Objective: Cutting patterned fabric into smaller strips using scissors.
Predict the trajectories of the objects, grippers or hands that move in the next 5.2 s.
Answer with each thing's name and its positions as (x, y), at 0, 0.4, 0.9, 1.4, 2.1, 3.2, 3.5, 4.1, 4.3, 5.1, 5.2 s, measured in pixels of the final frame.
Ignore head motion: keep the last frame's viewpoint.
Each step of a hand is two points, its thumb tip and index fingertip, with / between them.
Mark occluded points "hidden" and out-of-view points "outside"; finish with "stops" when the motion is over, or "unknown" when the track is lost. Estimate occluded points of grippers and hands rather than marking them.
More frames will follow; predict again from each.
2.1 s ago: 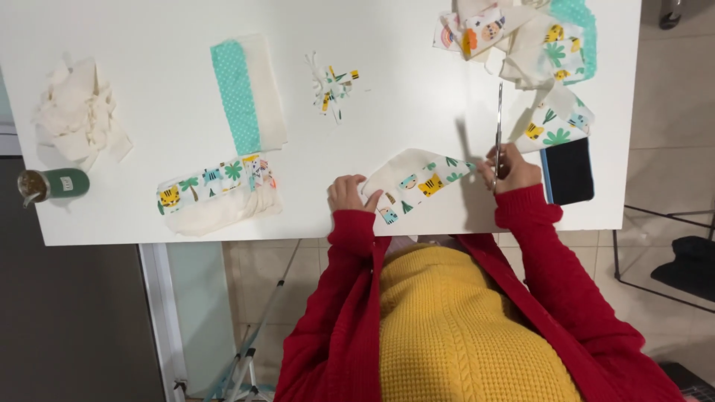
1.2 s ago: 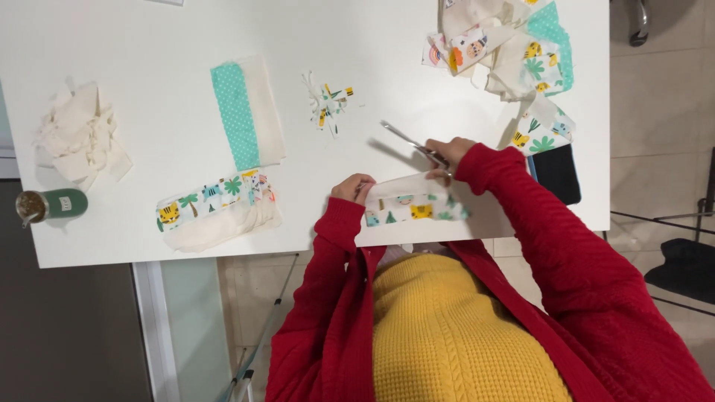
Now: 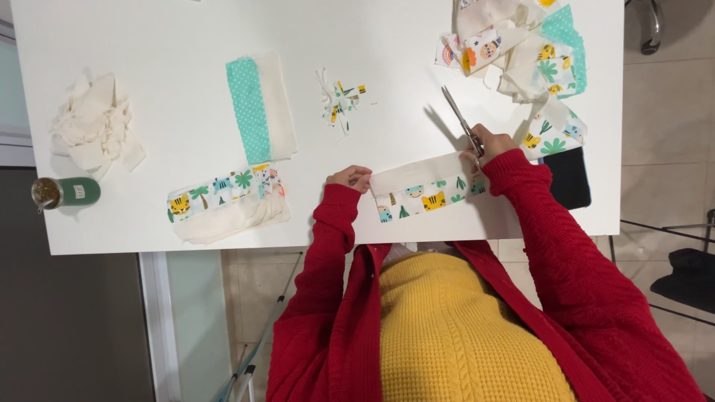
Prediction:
metal scissors: (465, 125) (445, 103) (443, 158) (431, 142) (496, 236) (470, 234) (467, 235) (472, 238) (470, 243) (473, 238) (473, 237)
tiger-print and cream fabric strip: (425, 188) (418, 176) (421, 170) (418, 163) (419, 184) (407, 182) (407, 182) (410, 183) (407, 188) (416, 190) (417, 189)
left hand: (365, 177)/(369, 173) (367, 179)/(368, 176) (375, 185)/(368, 186) (421, 206)/(425, 205) (446, 222)/(445, 188) (441, 221)/(457, 199) (441, 220)/(460, 203) (446, 231)/(455, 218) (449, 214)/(463, 213) (463, 213)/(470, 213) (463, 213)/(470, 212)
right hand: (462, 155)/(473, 147) (446, 128)/(457, 119) (443, 183)/(448, 161) (450, 161)/(436, 146) (481, 255)/(487, 256) (455, 259)/(463, 262) (454, 259)/(463, 263) (458, 260)/(466, 266) (456, 268)/(464, 271) (454, 257)/(462, 261) (455, 257)/(463, 261)

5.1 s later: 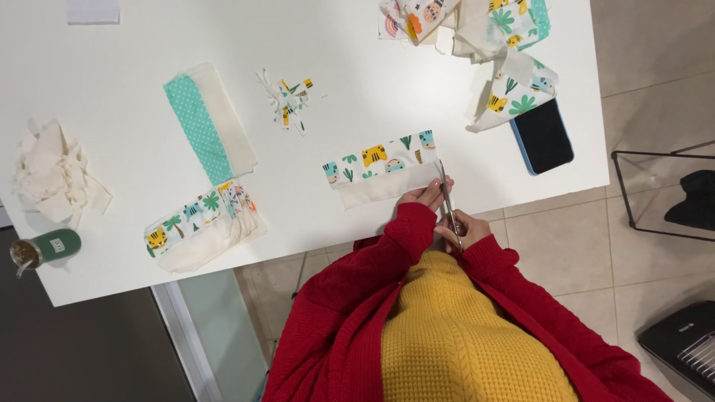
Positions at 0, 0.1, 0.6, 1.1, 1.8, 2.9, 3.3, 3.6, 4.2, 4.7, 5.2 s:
metal scissors: (450, 205) (450, 205) (450, 204) (456, 197) (375, 233) (338, 214) (329, 204) (330, 202) (330, 198) (329, 187) (340, 221)
tiger-print and cream fabric strip: (383, 169) (383, 168) (382, 167) (377, 165) (368, 165) (367, 157) (366, 154) (367, 155) (367, 155) (365, 152) (359, 156)
left hand: (436, 182)/(443, 180) (436, 182)/(443, 179) (434, 180)/(441, 179) (427, 176)/(437, 174) (314, 213)/(310, 210) (315, 176)/(318, 179) (316, 176)/(319, 180) (316, 175)/(319, 178) (317, 175)/(320, 177) (313, 172)/(317, 172) (308, 137)/(305, 136)
right hand: (435, 230)/(445, 231) (435, 229)/(445, 231) (435, 229)/(447, 233) (443, 218)/(449, 223) (372, 255)/(384, 257) (331, 235)/(339, 240) (318, 223)/(329, 227) (318, 218)/(330, 223) (322, 216)/(332, 222) (321, 209)/(331, 214) (340, 243)/(351, 243)

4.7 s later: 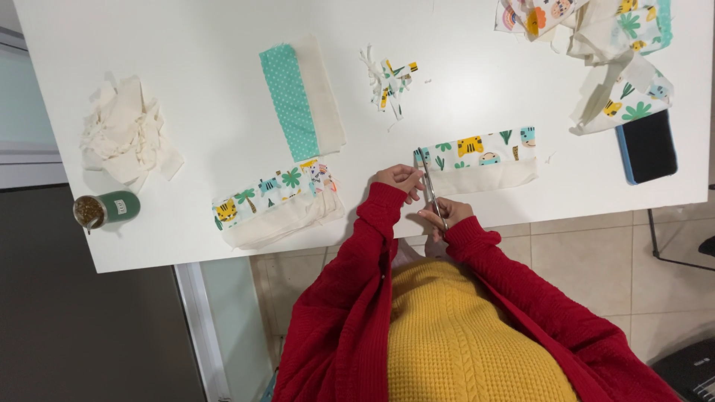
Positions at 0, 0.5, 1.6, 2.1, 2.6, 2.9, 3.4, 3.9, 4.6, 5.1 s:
metal scissors: (432, 191) (440, 227) (255, 158) (494, 191) (633, 225) (608, 216) (643, 220) (637, 187) (491, 150) (488, 131)
tiger-print and cream fabric strip: (478, 161) (475, 164) (258, 212) (266, 212) stops
palm-and-tiger print and cream fabric strip: (623, 93) (623, 93) (623, 93) (623, 93) (623, 93) (623, 93) (619, 120) (485, 154) (414, 149) (411, 149)
left hand: (421, 173)/(420, 174) (425, 137)/(420, 135) (214, 222)/(197, 214) (441, 196)/(428, 151) (511, 182)/(511, 142) (416, 119)/(420, 85) (593, 132)/(572, 110) (458, 155)/(451, 140) (385, 193)/(387, 185) (383, 195)/(387, 186)
right hand: (421, 212)/(429, 219) (438, 250)/(447, 252) (277, 169)/(279, 171) (460, 213)/(472, 206) (592, 230)/(606, 229) (580, 220)/(595, 218) (607, 223)/(621, 222) (600, 201)/(610, 199) (490, 171)/(485, 176) (480, 157)/(481, 157)

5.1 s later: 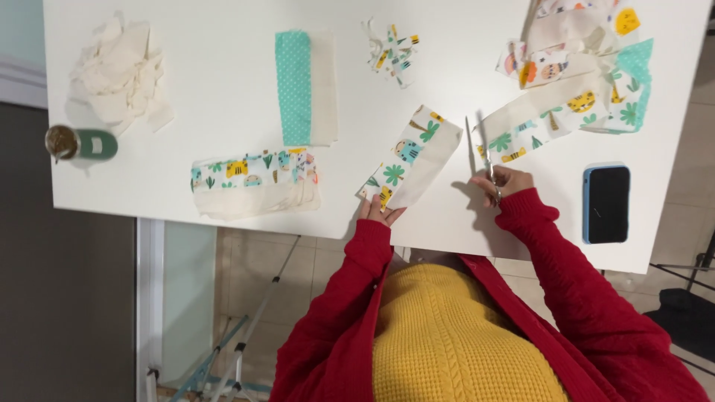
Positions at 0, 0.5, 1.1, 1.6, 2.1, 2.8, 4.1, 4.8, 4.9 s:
metal scissors: (488, 160) (469, 171) (475, 174) (474, 170) (446, 221) (412, 207) (425, 231) (380, 139) (363, 142)
palm-and-tiger print and cream fabric strip: (412, 159) (430, 167) (439, 176) (439, 166) (442, 163) (448, 160) (441, 165) (369, 179) (343, 182)
left hand: (374, 194)/(380, 188) (377, 182)/(383, 181) (412, 211)/(409, 221) (417, 207)/(416, 216) (388, 193)/(386, 193) (397, 187)/(399, 190) (412, 121)/(407, 114) (342, 174)/(333, 167) (314, 176)/(301, 165)
right hand: (474, 181)/(476, 182) (460, 194)/(462, 171) (461, 195)/(468, 174) (460, 191)/(468, 170) (435, 234)/(439, 232) (406, 228)/(410, 234) (420, 254)/(432, 256) (389, 166)/(390, 157) (372, 166)/(375, 158)

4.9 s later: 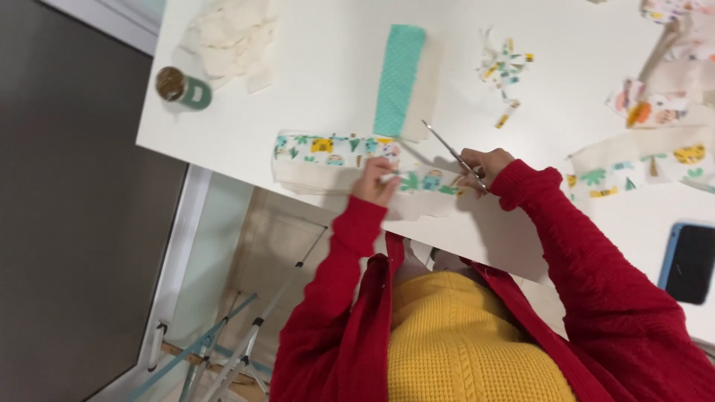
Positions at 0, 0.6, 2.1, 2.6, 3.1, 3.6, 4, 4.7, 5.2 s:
metal scissors: (456, 155) (355, 127) (587, 269) (592, 237) (592, 231) (542, 171) (586, 204) (502, 267) (494, 255)
palm-and-tiger print and cream fabric strip: (427, 190) (318, 170) (339, 183) stops
leopard-print and cream fabric strip: (639, 163) (639, 163) (507, 215) (509, 219) (514, 218) (506, 215) (519, 187) (529, 190) (526, 187)
left hand: (396, 178)/(387, 165) (325, 169)/(304, 136) (496, 263)/(514, 239) (497, 267)/(510, 237) (468, 213)/(473, 199) (479, 193)/(478, 190) (480, 217)/(483, 216) (480, 230)/(479, 226) (481, 230)/(477, 228)
right hand: (460, 181)/(464, 174) (363, 151)/(366, 141) (578, 287)/(578, 291) (578, 249)/(577, 254) (573, 246)/(579, 240) (546, 186)/(537, 189) (574, 221)/(580, 207) (497, 291)/(500, 292) (486, 276)/(486, 273)

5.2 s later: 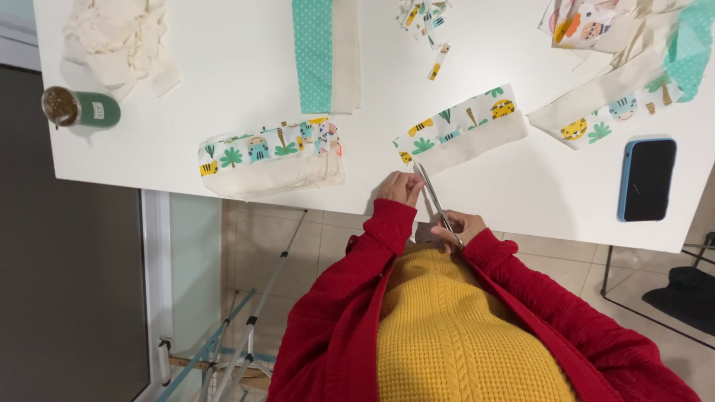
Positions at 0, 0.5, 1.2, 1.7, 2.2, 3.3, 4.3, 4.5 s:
metal scissors: (439, 207) (437, 206) (437, 205) (436, 201) (427, 192) (420, 174) (487, 170) (460, 164)
small patterned fabric offcut: hidden hidden hidden hidden hidden (396, 148) (417, 40) (417, 40)
left hand: (420, 184)/(416, 183) (419, 183)/(415, 183) (418, 183)/(414, 183) (388, 165)/(386, 166) (399, 157)/(395, 158) (399, 160)/(394, 158) (385, 164)/(374, 130) (401, 179)/(384, 141)
right hand: (433, 230)/(435, 227) (431, 229)/(438, 228) (431, 229)/(442, 231) (431, 223)/(439, 227) (420, 209)/(425, 214) (412, 195)/(421, 201) (467, 191)/(469, 173) (452, 188)/(454, 165)

